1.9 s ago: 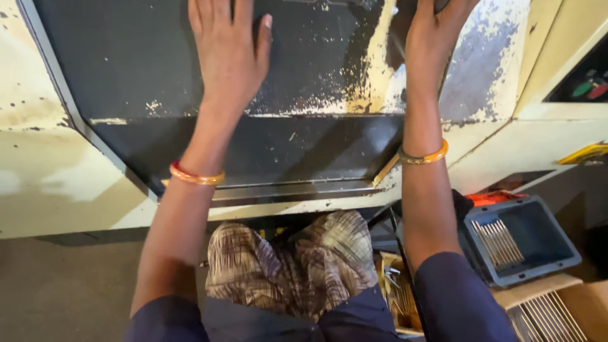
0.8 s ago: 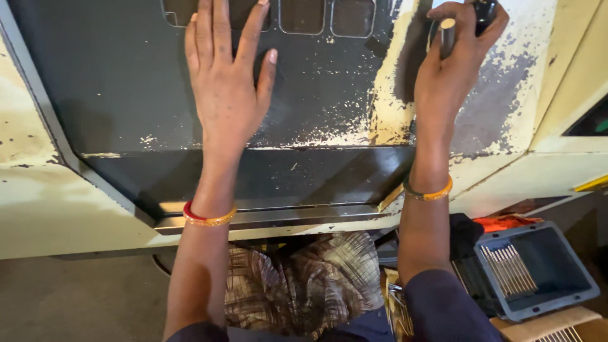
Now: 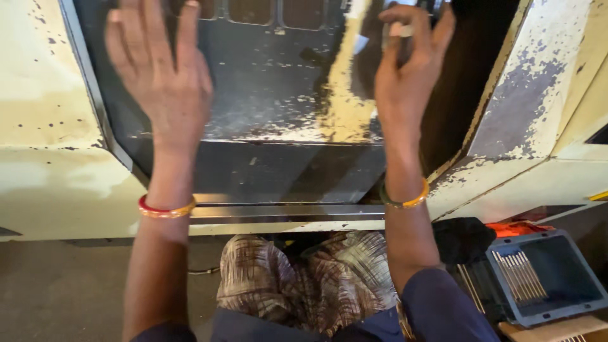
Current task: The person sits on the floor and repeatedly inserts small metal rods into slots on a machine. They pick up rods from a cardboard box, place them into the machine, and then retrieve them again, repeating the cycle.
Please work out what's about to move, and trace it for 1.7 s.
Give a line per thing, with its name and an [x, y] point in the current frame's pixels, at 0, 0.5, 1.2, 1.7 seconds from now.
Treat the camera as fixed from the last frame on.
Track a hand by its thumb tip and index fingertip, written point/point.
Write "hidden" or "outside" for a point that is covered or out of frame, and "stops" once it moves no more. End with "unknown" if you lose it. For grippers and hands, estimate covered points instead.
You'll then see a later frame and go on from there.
dark sliding machine door: [233, 95] [253, 92] [271, 99] [281, 111]
plain steel rod: [404, 38] [339, 55] [376, 46] [332, 52]
left hand: [188, 50]/[190, 1] [235, 15]/outside [257, 32]/outside [270, 47]/[237, 16]
right hand: [393, 27]/[388, 17] [327, 38]/[320, 22] [364, 34]/[338, 31] [329, 55]/[330, 47]

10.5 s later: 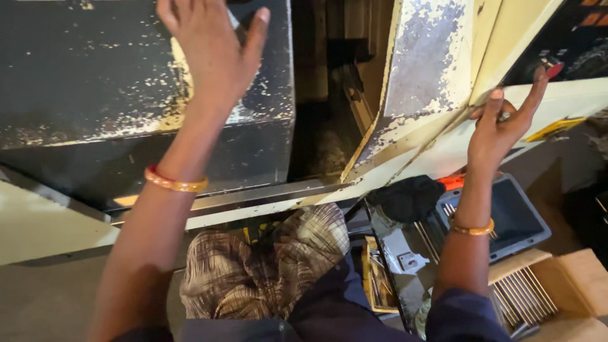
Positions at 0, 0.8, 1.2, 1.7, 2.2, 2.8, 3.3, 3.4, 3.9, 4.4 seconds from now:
dark sliding machine door: [128, 100] [187, 91] [204, 133] [225, 183] stops
shiny machined steel rod: [496, 117] [364, 227] [356, 231] [342, 239] [342, 262] [342, 263] [335, 271] [337, 267] [336, 275] [331, 257]
left hand: [258, 17]/outside [398, 36]/outside unknown
right hand: [499, 94]/[535, 73] [365, 226]/[372, 224] [368, 248]/[373, 243] [342, 242]/[347, 195] [328, 257]/[318, 234] [318, 254]/[306, 238] [318, 265]/[312, 248] [322, 260]/[318, 244] [332, 266]/[327, 247] [339, 259]/[331, 242]

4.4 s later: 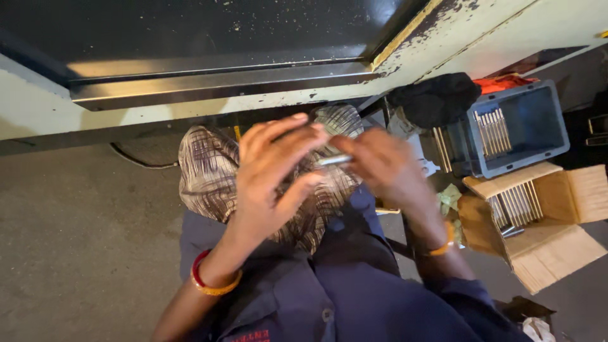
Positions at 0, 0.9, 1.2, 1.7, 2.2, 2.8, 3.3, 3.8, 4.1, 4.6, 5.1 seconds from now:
shiny machined steel rod: [340, 159] [320, 156] [325, 176] [331, 183] [334, 186] [350, 173] [520, 126] [522, 138] [531, 127] stops
left hand: [327, 175]/[324, 142] [305, 152]/[325, 143] [310, 170]/[331, 169] [329, 191]/[338, 183] [330, 194]/[343, 180] [309, 171]/[316, 183] [316, 163]/[326, 172] [362, 165]/[367, 166] [404, 202]/[404, 197] [461, 253]/[490, 239] [461, 250]/[485, 226]
right hand: [348, 162]/[343, 141] [320, 153]/[313, 135] [309, 175]/[304, 151] [316, 180]/[316, 153] [318, 182]/[319, 153] [353, 175]/[345, 156] [510, 130]/[522, 132] [527, 129]/[530, 123] [568, 184]/[568, 179] [479, 223]/[496, 203] [473, 216]/[495, 202]

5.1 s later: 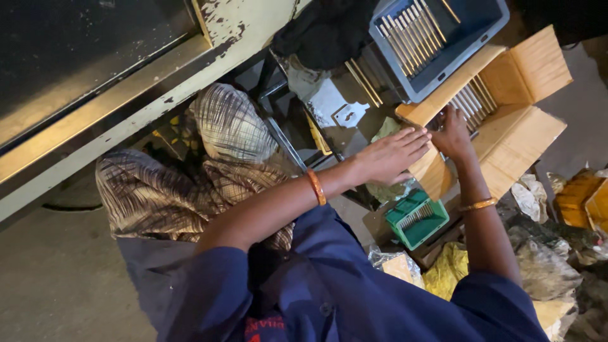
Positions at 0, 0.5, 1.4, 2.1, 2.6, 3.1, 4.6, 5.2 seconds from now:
bundle of steel rods: [445, 122] [439, 123] [439, 130] [437, 135] [441, 137] [513, 136] [289, 222] [276, 202]
left hand: [410, 177]/[427, 142] [407, 165]/[426, 142] [406, 158]/[427, 139] [405, 159]/[425, 142] [393, 158]/[417, 144] [303, 154]/[310, 138] [233, 148]/[278, 127] [253, 133]/[291, 125]
right hand: [420, 126]/[439, 100] [418, 124]/[433, 96] [426, 130]/[420, 124] [428, 134]/[425, 126] [424, 149]/[428, 131] [562, 123]/[545, 129] [245, 223]/[261, 213] [276, 174]/[281, 180]

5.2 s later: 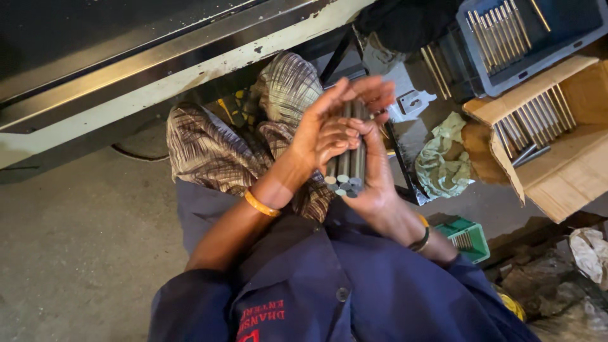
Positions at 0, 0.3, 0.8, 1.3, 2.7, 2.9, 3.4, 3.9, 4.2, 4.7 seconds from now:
bundle of steel rods: [347, 152] [354, 166] [345, 155] [426, 78] stops
left hand: [339, 84]/[374, 86] [336, 106]/[336, 123] [327, 99]/[353, 90] [379, 90]/[397, 89] [408, 139]/[421, 133] [419, 145]/[434, 134] [404, 141]/[417, 125] [386, 142]/[397, 130] [401, 153]/[411, 143] [397, 157]/[406, 149]
right hand: [358, 119]/[360, 127] [360, 125]/[352, 127] [338, 141]/[335, 146] [408, 86]/[429, 73] [467, 86]/[488, 60] [573, 98]/[583, 87] [494, 129]/[506, 110] [500, 136]/[515, 118] [493, 138]/[510, 116] [492, 133]/[503, 124]

